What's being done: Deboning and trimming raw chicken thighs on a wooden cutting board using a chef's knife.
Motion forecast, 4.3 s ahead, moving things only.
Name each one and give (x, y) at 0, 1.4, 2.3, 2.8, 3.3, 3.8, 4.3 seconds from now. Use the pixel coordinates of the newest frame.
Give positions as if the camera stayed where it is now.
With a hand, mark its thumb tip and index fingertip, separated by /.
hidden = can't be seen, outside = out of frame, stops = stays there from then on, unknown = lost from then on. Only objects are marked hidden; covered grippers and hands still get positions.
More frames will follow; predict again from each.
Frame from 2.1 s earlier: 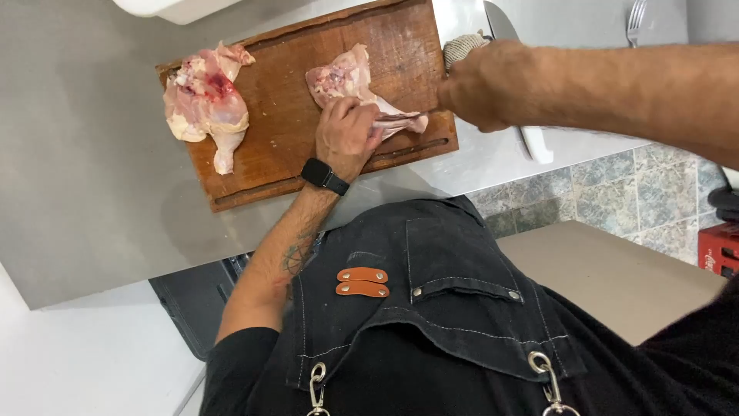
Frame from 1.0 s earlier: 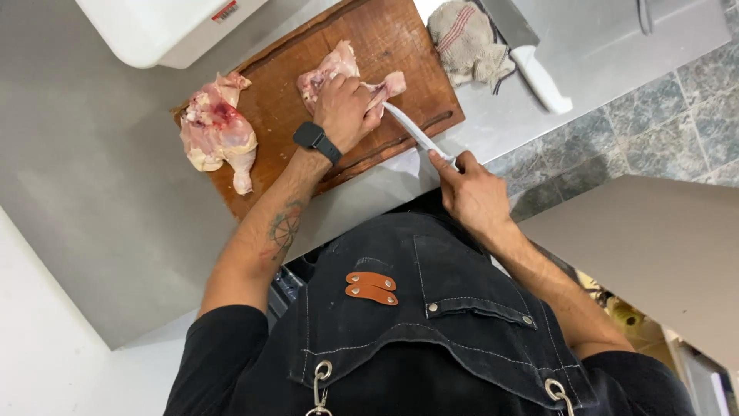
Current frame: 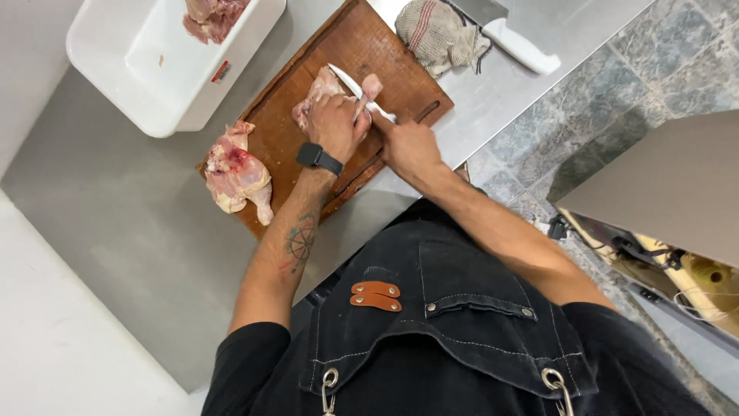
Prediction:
pale pink raw chicken leg: (328, 89) (327, 97) (325, 94) (329, 92) (331, 100) (317, 106) (319, 129)
slim steel boning knife: (372, 105) (389, 161) (415, 128) (399, 126) (383, 136) (408, 102) (424, 71)
left hand: (361, 112)/(350, 118) (344, 130)/(329, 119) (345, 115)/(332, 121) (338, 119)/(316, 101) (342, 124)/(308, 110) (346, 138)/(347, 138) (342, 174)/(337, 186)
right hand: (388, 138)/(371, 116) (405, 190)/(392, 169) (431, 171)/(423, 142) (430, 148)/(407, 136) (403, 161)/(383, 142) (424, 137)/(409, 111) (451, 105)/(436, 77)

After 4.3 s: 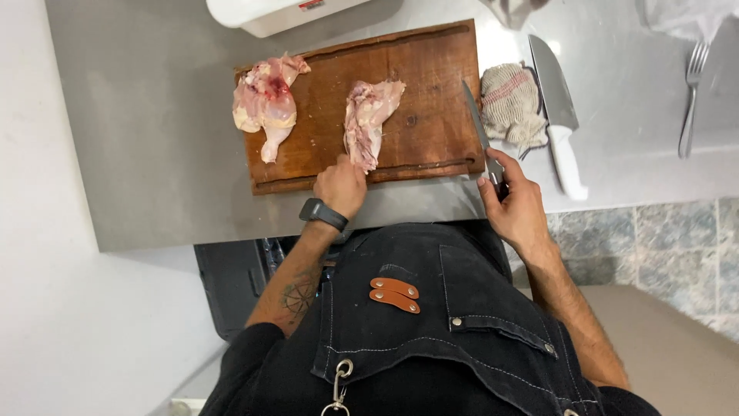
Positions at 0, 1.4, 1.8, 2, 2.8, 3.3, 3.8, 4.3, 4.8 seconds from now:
pale pink raw chicken leg: (366, 118) (371, 131) (372, 129) (374, 127) (376, 127) (378, 126) (382, 127) (394, 132) (406, 144)
slim steel boning knife: (483, 141) (384, 114) (389, 110) (394, 105) (415, 102) (426, 100) (420, 103) (455, 108) (495, 162)
left hand: (359, 167)/(348, 174) (329, 110)/(343, 93) (329, 106)/(344, 93) (330, 106)/(346, 94) (328, 107)/(343, 88) (339, 100)/(343, 84) (340, 112)/(343, 91) (372, 129)/(375, 131) (400, 136)/(399, 129)
right hand: (484, 183)/(488, 152) (434, 119)/(378, 111) (434, 109)/(379, 105) (445, 95)/(391, 98) (467, 102)/(420, 97) (472, 85)/(429, 85) (452, 89)/(414, 96) (520, 134)/(463, 100) (526, 198)/(506, 161)

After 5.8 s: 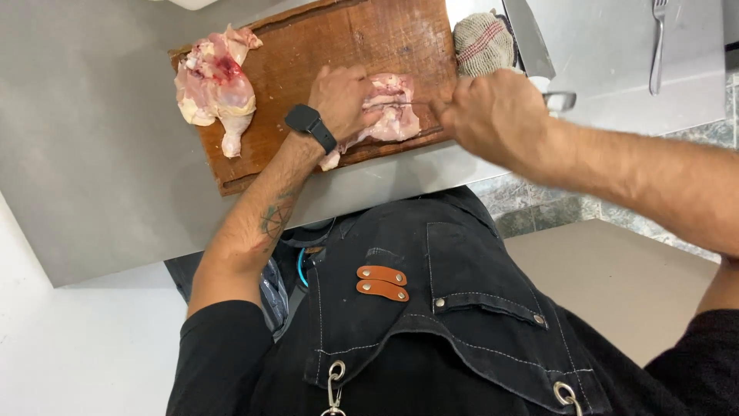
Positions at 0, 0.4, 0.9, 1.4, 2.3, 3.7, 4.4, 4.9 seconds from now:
pale pink raw chicken leg: (387, 114) (387, 117) (386, 115) (366, 96) (374, 103) (361, 97) (364, 94) (351, 91)
slim steel boning knife: (425, 103) (464, 106) (477, 133) (438, 113) (383, 74) (429, 121) (368, 113) (350, 121)
left hand: (384, 113)/(367, 99) (387, 98)/(369, 101) (381, 90)/(371, 95) (358, 76)/(344, 78) (365, 87)/(365, 75) (347, 72)/(346, 65) (330, 67)/(331, 68) (311, 66)/(316, 70)
right hand: (468, 110)/(432, 92) (517, 124)/(485, 106) (523, 163)/(487, 129) (465, 148)/(447, 124) (401, 105)/(388, 81) (432, 143)/(425, 130) (381, 143)/(366, 136) (369, 170)/(352, 125)

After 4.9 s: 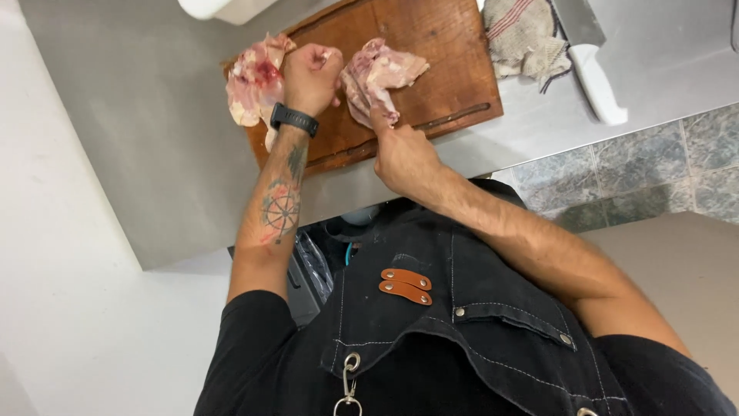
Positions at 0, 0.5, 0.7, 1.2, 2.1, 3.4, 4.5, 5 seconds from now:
pale pink raw chicken leg: (375, 77) (366, 81) (366, 82) (360, 95) (359, 90) (356, 99) (359, 95) (374, 90)
slim steel boning knife: (372, 106) (372, 120) (373, 118) (372, 102) (367, 124) (365, 145) (390, 139) (451, 135)
left hand: (335, 57)/(340, 61) (328, 60)/(330, 69) (326, 64)/(333, 66) (331, 93)/(321, 88) (317, 89)/(311, 90) (307, 110)/(308, 106) (309, 108)/(305, 106) (361, 102)/(355, 110)
right hand: (393, 153)/(376, 110) (396, 179)/(380, 128) (396, 175)/(380, 124) (422, 134)/(380, 104) (405, 177)/(373, 125) (394, 191)/(377, 155) (415, 180)/(398, 144) (468, 172)/(458, 135)

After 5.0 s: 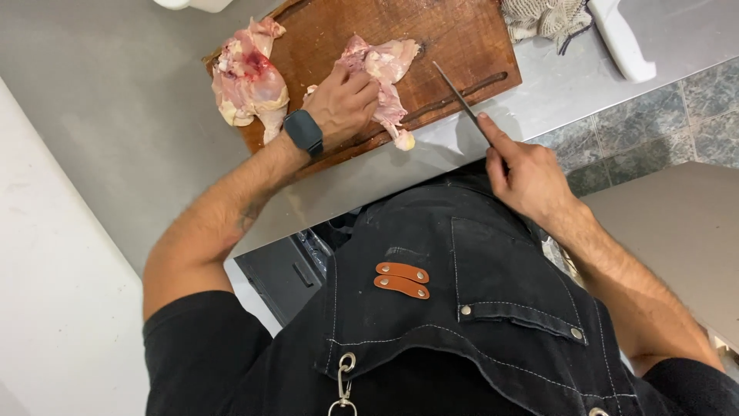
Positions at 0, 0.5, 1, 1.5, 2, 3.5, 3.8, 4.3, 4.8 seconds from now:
pale pink raw chicken leg: (381, 76) (385, 63) (419, 55) (421, 49) (428, 50) (407, 57) (410, 69) (418, 75) (399, 67)
slim steel boning knife: (473, 117) (516, 102) (526, 48) (549, 55) (530, 87) (484, 89) (533, 85) (425, 111) (454, 110)
left hand: (369, 90)/(362, 100) (372, 84)/(367, 70) (405, 59)/(394, 71) (444, 76)/(435, 67) (435, 73)/(420, 72) (405, 66)/(400, 57) (393, 54)/(389, 50) (397, 90)/(391, 81) (359, 59)/(354, 89)
right hand: (495, 155)/(481, 116) (535, 137)/(523, 95) (563, 78)/(538, 52) (577, 86)/(561, 59) (554, 120)/(538, 97) (500, 127)/(489, 95) (539, 119)/(530, 87) (453, 156)/(427, 116) (477, 152)/(463, 113)

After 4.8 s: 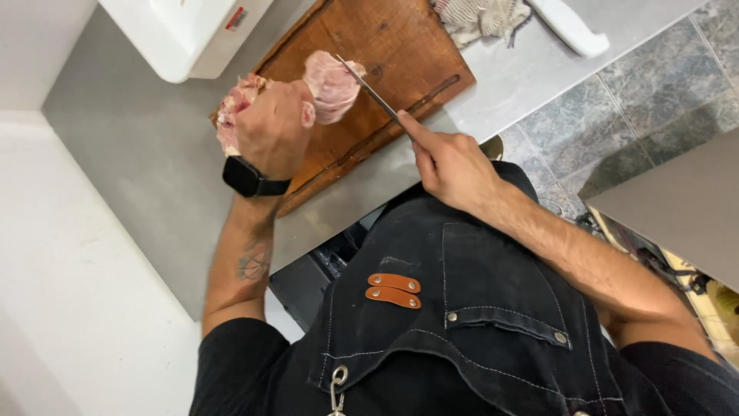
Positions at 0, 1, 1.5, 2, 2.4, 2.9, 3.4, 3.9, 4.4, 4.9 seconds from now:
pale pink raw chicken leg: (330, 87) (345, 78) (340, 89) (347, 89) (346, 89) (329, 92) (338, 76) (337, 68) (339, 66) (333, 68)
slim steel boning knife: (393, 113) (364, 119) (364, 143) (366, 143) (344, 122) (358, 122) (365, 107) (361, 85) (368, 95) (375, 104)
left hand: (293, 87)/(295, 112) (342, 124)/(335, 128) (329, 133)/(322, 142) (354, 161)/(337, 136) (356, 158)/(335, 138) (308, 108)/(319, 133) (303, 101)/(323, 116) (300, 83)/(319, 91) (299, 79)/(321, 85) (317, 98)/(315, 110)
right hand: (422, 147)/(403, 115) (389, 165)/(371, 124) (383, 185)/(372, 153) (397, 188)/(374, 151) (374, 158)/(346, 115) (385, 157)/(364, 119) (392, 141)/(377, 104) (388, 123)/(370, 82) (396, 133)/(375, 98) (408, 136)/(381, 105)

